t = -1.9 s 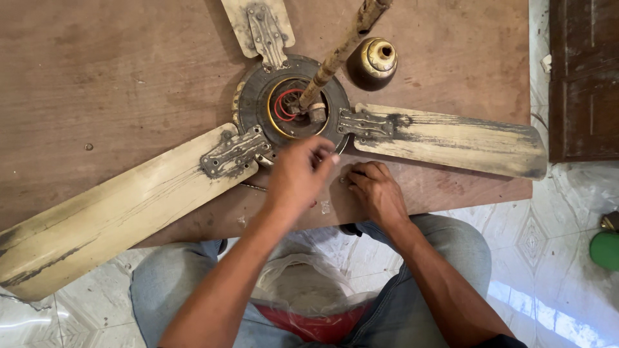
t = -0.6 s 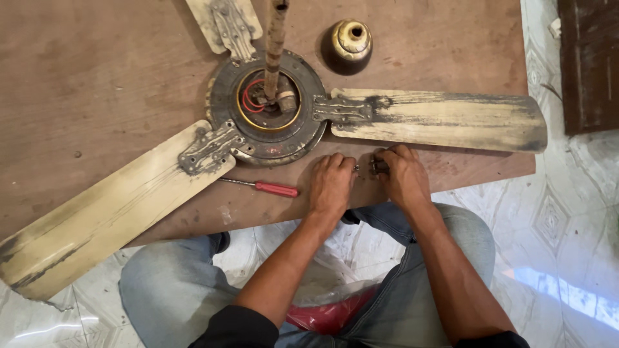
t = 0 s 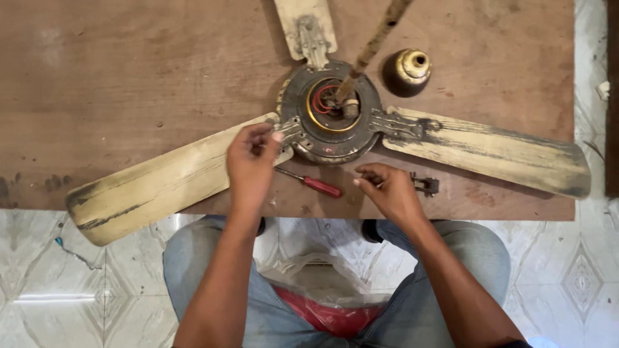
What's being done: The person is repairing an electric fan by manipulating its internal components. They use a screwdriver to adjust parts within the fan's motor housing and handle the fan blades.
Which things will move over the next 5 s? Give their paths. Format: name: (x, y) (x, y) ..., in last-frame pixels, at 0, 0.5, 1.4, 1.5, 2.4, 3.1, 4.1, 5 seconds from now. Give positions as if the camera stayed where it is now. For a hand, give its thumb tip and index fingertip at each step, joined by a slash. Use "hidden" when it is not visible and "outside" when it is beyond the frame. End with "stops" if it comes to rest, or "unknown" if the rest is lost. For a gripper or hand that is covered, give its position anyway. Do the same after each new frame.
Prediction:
cream fan blade with metal bracket: (179, 180) (179, 175) (175, 192) (173, 196) (186, 203) (190, 211) (166, 223) (172, 214)
left hand: (275, 141)/(268, 132) (234, 171)/(230, 167) (259, 193)/(262, 185) (259, 198)/(263, 191) (263, 198)/(265, 194) (268, 205)/(271, 196) (251, 212)/(255, 197) (261, 209)/(272, 189)
right hand: (357, 182)/(359, 170) (303, 134)/(307, 129) (370, 174)/(368, 164) (371, 179)/(369, 169) (367, 186)/(366, 175) (371, 190)/(369, 178) (361, 190)/(363, 175) (365, 189)/(358, 179)

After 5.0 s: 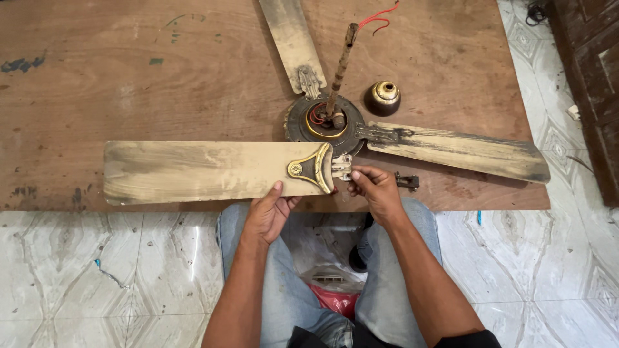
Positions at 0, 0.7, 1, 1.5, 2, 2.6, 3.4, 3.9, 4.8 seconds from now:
cream fan blade with metal bracket: (222, 171) (224, 158) (225, 157) (225, 157) (222, 153) (230, 151) (224, 135) (223, 126) (210, 125)
left hand: (279, 184)/(286, 173) (283, 167)/(291, 158) (285, 166)/(292, 158) (284, 168)/(291, 159) (288, 170)/(294, 160) (287, 163)/(293, 156) (275, 149)/(284, 140) (274, 135)/(288, 129) (271, 139)/(278, 132)
right hand: (356, 174)/(351, 169) (352, 153)/(347, 148) (352, 153)/(348, 146) (352, 154)/(347, 147) (352, 157)/(347, 152) (354, 147)/(349, 144) (347, 132)/(342, 129) (352, 130)/(348, 125) (343, 137)/(346, 129)

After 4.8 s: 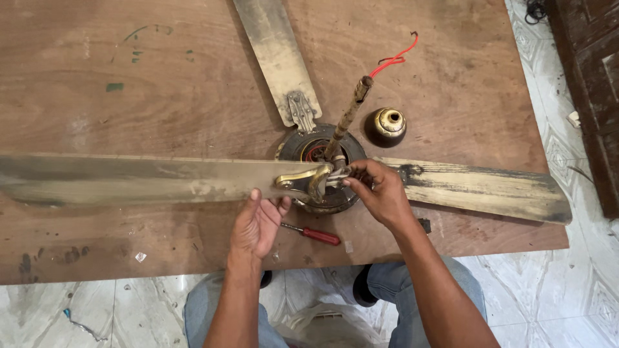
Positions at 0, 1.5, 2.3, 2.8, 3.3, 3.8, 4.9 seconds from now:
cream fan blade with metal bracket: (169, 181) (178, 183) (179, 185) (180, 184) (190, 190) (179, 149) (193, 163)
left hand: (254, 192)/(262, 177) (264, 191)/(263, 171) (263, 191)/(263, 173) (263, 193)/(262, 173) (248, 194)/(259, 172) (242, 189)/(241, 172) (250, 190)/(247, 183)
right hand: (346, 181)/(350, 170) (350, 181)/(346, 176) (349, 181)/(345, 178) (349, 179)/(344, 169) (344, 188)/(337, 177) (346, 181)/(341, 180) (348, 182)/(344, 173)

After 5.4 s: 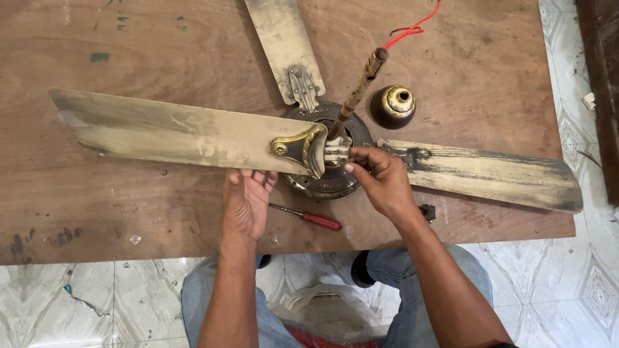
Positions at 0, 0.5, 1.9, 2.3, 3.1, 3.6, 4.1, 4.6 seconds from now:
cream fan blade with metal bracket: (198, 135) (188, 176) (175, 130) (153, 144) stops
ceiling fan motor with downrod and blades: (329, 141) (329, 141) (329, 141) (329, 141) (329, 141) (328, 156) stops
left hand: (232, 178)/(247, 150) (248, 177)/(248, 152) (177, 190)/(161, 183) (136, 232)/(132, 230) (282, 196)/(261, 175) (320, 188)/(297, 162) (322, 189)/(296, 169) (325, 192)/(298, 175)
right hand: (347, 166)/(348, 154) (358, 161)/(358, 141) (315, 228)/(314, 217) (317, 230)/(314, 215) (394, 189)/(387, 193) (410, 177)/(408, 176) (412, 164)/(410, 163) (410, 145)/(408, 145)

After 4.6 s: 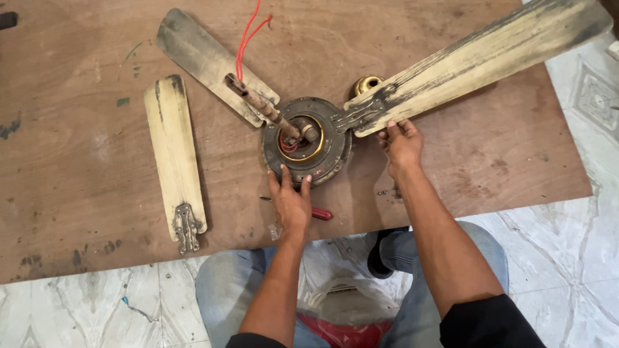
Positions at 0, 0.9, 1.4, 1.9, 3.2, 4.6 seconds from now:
ceiling fan motor with downrod and blades: (306, 141) (296, 133) (289, 133) (292, 129) (307, 139) (301, 146)
red-handled screwdriver: (315, 213) (315, 213) (315, 213) (315, 213) (315, 213) (288, 196)
left hand: (309, 178)/(282, 165) (322, 180)/(295, 165) (299, 188)/(276, 173) (215, 187)/(220, 184) (239, 193)/(238, 187) (250, 191)/(259, 192)
right hand: (389, 121)/(388, 121) (357, 108)/(360, 96) (329, 148)/(331, 145) (322, 145)/(320, 147) (346, 153)/(346, 157) (301, 209)/(309, 201)

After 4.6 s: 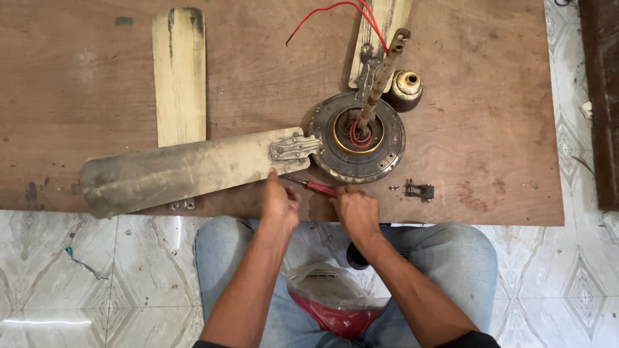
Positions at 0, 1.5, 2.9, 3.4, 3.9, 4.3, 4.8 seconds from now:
red-handled screwdriver: (312, 185) (318, 50) (303, 37) (298, 47) (300, 41) (308, 14) (308, 10)
left hand: (274, 171)/(282, 175) (333, 133)/(333, 123) (326, 138)/(330, 122) (330, 135)/(330, 122) stops
right hand: (331, 200)/(340, 193) (332, 119)/(339, 95) (322, 136)/(327, 108) (327, 126)/(332, 108) stops

